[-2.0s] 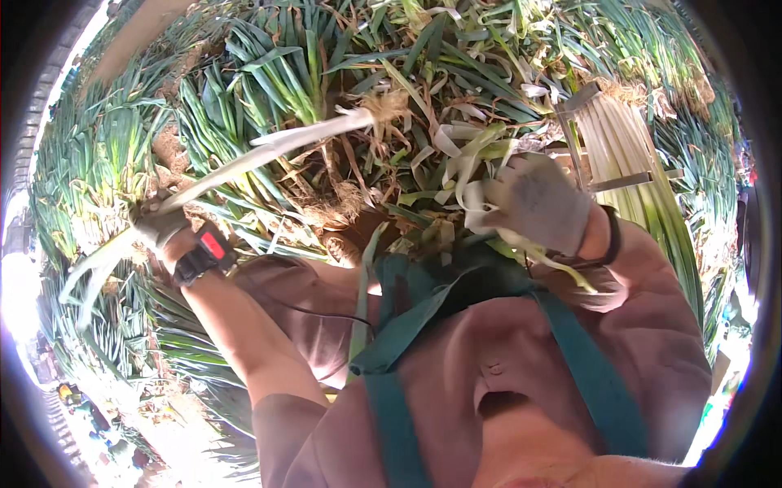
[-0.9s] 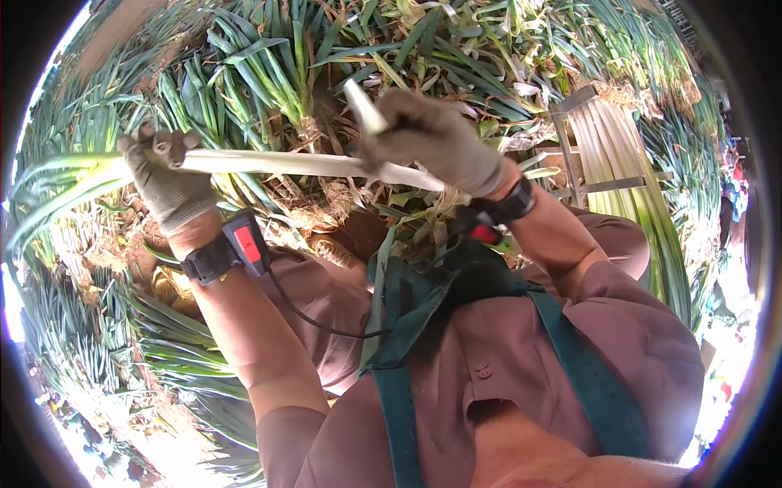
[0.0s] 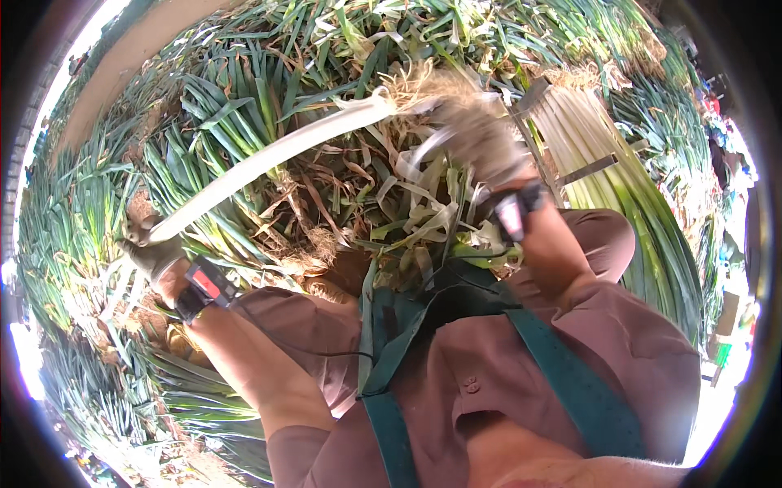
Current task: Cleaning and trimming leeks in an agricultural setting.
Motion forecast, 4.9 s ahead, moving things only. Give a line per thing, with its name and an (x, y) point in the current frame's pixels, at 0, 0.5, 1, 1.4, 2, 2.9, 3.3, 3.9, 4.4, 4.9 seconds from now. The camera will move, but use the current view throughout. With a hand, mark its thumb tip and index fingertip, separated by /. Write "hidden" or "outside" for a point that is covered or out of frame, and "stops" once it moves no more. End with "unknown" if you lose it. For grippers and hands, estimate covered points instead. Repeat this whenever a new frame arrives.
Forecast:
long white-stemmed leek: (226, 185) (228, 214) (225, 230) (214, 207) (393, 6) hidden (694, 210) (641, 194) hidden hidden
left hand: (114, 236)/(131, 228) (99, 258)/(113, 246) (93, 274)/(106, 262) (104, 254)/(120, 240) (253, 156)/(207, 116) (620, 159)/(626, 145) (632, 212)/(628, 187) (634, 216)/(633, 194) (442, 45)/(445, 56) (206, 212)/(222, 206)
right hand: (441, 129)/(432, 118) (379, 171)/(366, 126) (371, 183)/(371, 176) (442, 141)/(433, 126) outside unknown

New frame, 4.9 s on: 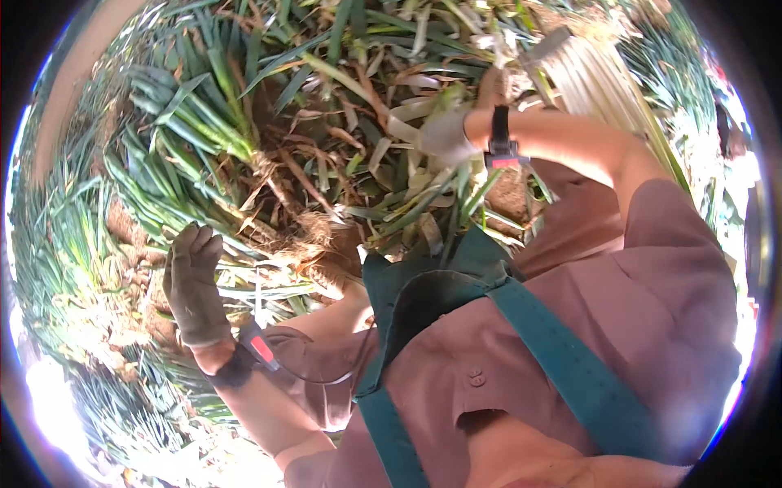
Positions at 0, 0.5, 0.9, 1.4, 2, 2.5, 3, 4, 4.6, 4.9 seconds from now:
small leek with brown stem: (242, 144) (247, 148) (257, 99) (314, 228) (338, 152) (356, 47) outside stops
thick leek with long leaves: hidden (241, 152) (241, 152) (241, 152) (241, 152) (241, 152) (245, 138) (257, 169) (351, 127) (350, 125)
left hand: (175, 244)/(191, 226) (167, 278)/(188, 258) (175, 279)/(190, 261) (282, 207)/(321, 202) (304, 211)/(323, 201) (324, 245)/(347, 238) (310, 277)/(324, 260) (261, 180)/(255, 164) (341, 229)/(310, 206) (371, 173)/(349, 159)
right hand: (439, 164)/(443, 152) (271, 188)/(283, 183) (304, 119)/(303, 121) (400, 269)/(375, 246) (360, 192)/(341, 161) (336, 29)/(342, 17) (287, 185)/(292, 182) (403, 236)/(400, 231) (459, 217)/(445, 226) (471, 223)/(451, 235)

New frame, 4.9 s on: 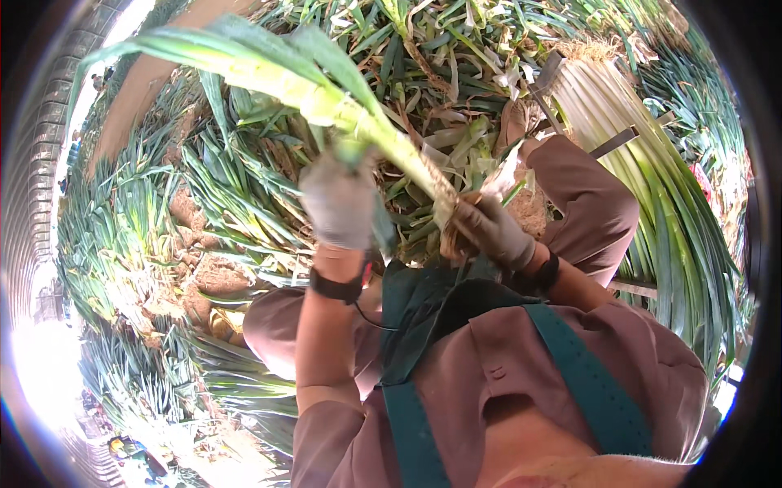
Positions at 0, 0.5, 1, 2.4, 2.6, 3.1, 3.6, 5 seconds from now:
thick leek with long leaves: (360, 122) (321, 170) (324, 182) (318, 180) (328, 192) (339, 196) (338, 203) (271, 226)
left hand: (380, 162)/(365, 152) (287, 163)/(295, 151) (309, 178)/(310, 163) (328, 175)/(324, 168) (320, 190)/(322, 180) (307, 196)/(312, 169) (313, 209)/(298, 165) (181, 203)/(199, 199)
right hand: (458, 205)/(447, 221) (445, 247)/(447, 253) (344, 181)/(344, 162) (382, 188)/(390, 174) (464, 176)/(469, 165) (366, 191)/(361, 185) (414, 243)/(414, 240) (455, 282)/(467, 267)

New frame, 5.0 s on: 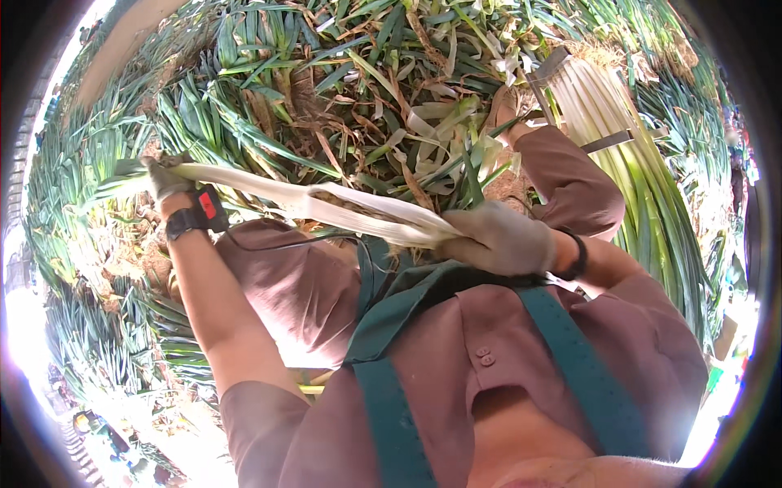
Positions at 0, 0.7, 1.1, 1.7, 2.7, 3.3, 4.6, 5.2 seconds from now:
thick leek with long leaves: (238, 182) (244, 70) outside hidden (665, 189) hidden hidden hidden
bunch of unpeeled leeks: (238, 140) (238, 140) (238, 140) (238, 140) (238, 140) (238, 140) (234, 191) (231, 138)
left hand: (145, 155)/(164, 152) (209, 64)/(242, 52) (324, 99)/(282, 45) (629, 39)/(636, 17) (646, 191)/(652, 167) (212, 88)/(222, 84) (252, 225)/(255, 233) (265, 162)/(281, 165)
right hand: (442, 251)/(454, 237) (359, 121)/(341, 103) outside unknown

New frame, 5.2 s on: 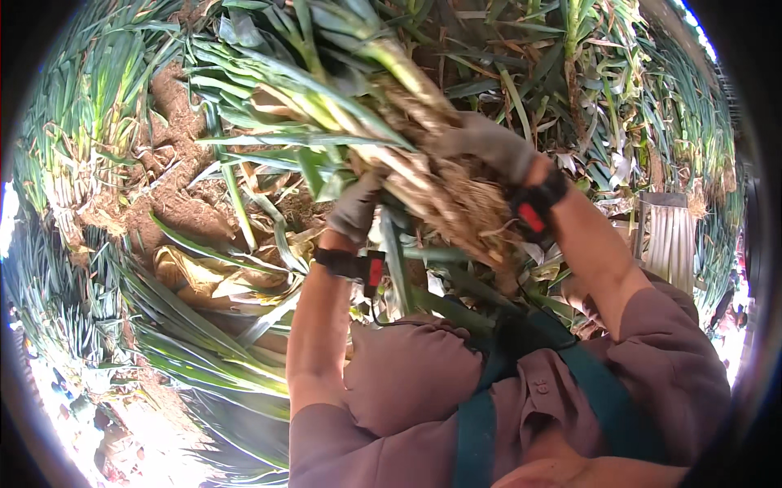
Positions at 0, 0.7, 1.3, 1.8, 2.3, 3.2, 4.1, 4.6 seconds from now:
bunch of unpeeled leeks: (373, 128) (436, 143) (450, 127) stops
leek with broad fanned leaves: hidden hidden (427, 171) (506, 267) (433, 346) (395, 327) (544, 233) (526, 269)
left hand: (386, 173)/(400, 182) (344, 257)/(346, 243) (201, 233)/(199, 223) (506, 295)/(479, 278) (312, 329)/(330, 288) (382, 382)/(336, 282) (488, 278)/(448, 186) (523, 237)/(527, 209)
right hand: (440, 157)/(421, 141) (474, 176)/(480, 157) (455, 217)/(458, 199) (537, 334)/(546, 306) (534, 369)/(546, 349) (552, 310)/(569, 260) (574, 329)/(564, 310) (556, 290)/(540, 250)

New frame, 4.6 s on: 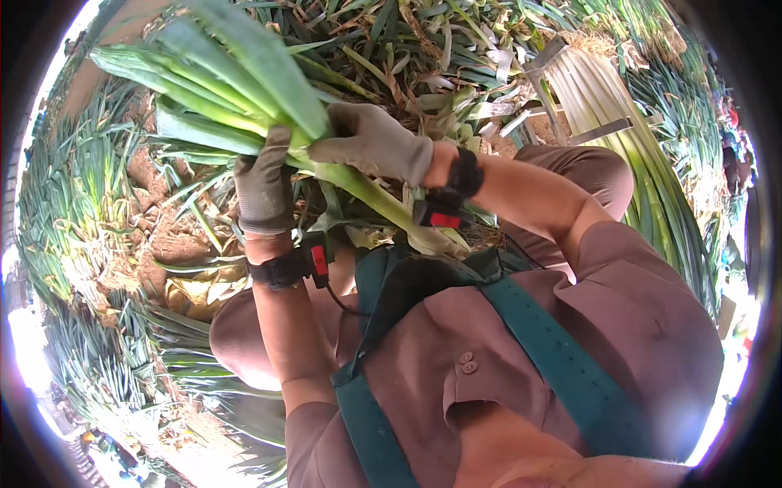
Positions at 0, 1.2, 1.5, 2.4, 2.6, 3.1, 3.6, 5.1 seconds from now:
leek with broad fanned leaves: (305, 155) (286, 187) (291, 188) (309, 173) (314, 169) (340, 159) (341, 157) (187, 221)
left hand: (290, 137)/(288, 120) (257, 200)/(272, 157) (270, 193)/(278, 176) (315, 189)/(350, 143) (320, 156)/(346, 137) (334, 132)/(352, 134) (337, 131)/(350, 131) (76, 219)/(87, 192)
right hand: (313, 152)/(319, 139) (365, 201)/(366, 200) (392, 185)/(396, 176) (425, 210)/(419, 206) (425, 182)/(421, 171) (398, 198)/(405, 183) (401, 204)/(407, 189) (354, 188)/(305, 240)

